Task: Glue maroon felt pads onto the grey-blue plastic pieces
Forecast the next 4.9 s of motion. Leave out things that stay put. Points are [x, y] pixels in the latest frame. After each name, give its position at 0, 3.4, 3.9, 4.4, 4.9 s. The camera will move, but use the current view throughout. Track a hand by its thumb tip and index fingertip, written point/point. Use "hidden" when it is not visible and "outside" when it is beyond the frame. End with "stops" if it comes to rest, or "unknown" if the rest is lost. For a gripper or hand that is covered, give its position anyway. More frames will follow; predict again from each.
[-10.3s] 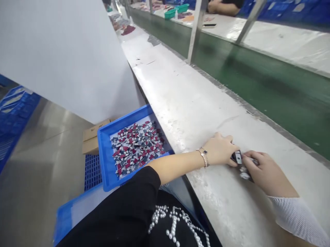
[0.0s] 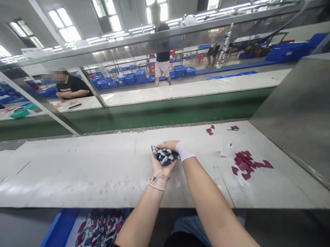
handful of maroon felt pads: hidden hidden hidden outside [234, 152]
clear plastic glue bottle: [226, 151] [226, 151] [226, 151] [226, 151] [227, 159]

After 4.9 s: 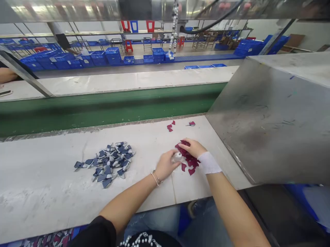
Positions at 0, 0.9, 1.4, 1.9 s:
clear plastic glue bottle: [177, 158] [176, 170] [176, 170] [181, 163]
left hand: [181, 162]/[180, 153] [177, 243]/[177, 234] unknown
right hand: [181, 143]/[181, 141] [180, 155]/[179, 147] [189, 162]/[183, 151] [176, 168]/[174, 163]

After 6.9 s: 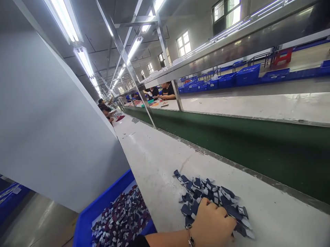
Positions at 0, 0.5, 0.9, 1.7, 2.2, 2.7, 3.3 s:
left hand: [238, 243]/[230, 230] outside outside outside outside outside outside

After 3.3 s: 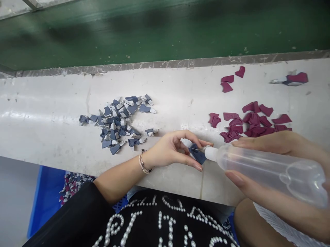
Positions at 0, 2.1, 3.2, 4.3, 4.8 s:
clear plastic glue bottle: [271, 172] [279, 177] hidden [271, 165] [271, 164]
single grey-blue plastic piece: [197, 154] [195, 151] [193, 148] [196, 149] [194, 147]
left hand: [203, 172]/[199, 149] [197, 172]/[198, 147] [196, 170]/[194, 144] [195, 174]/[204, 141] [197, 170]/[199, 141]
right hand: [225, 169]/[236, 153] [239, 173]/[242, 157] unknown

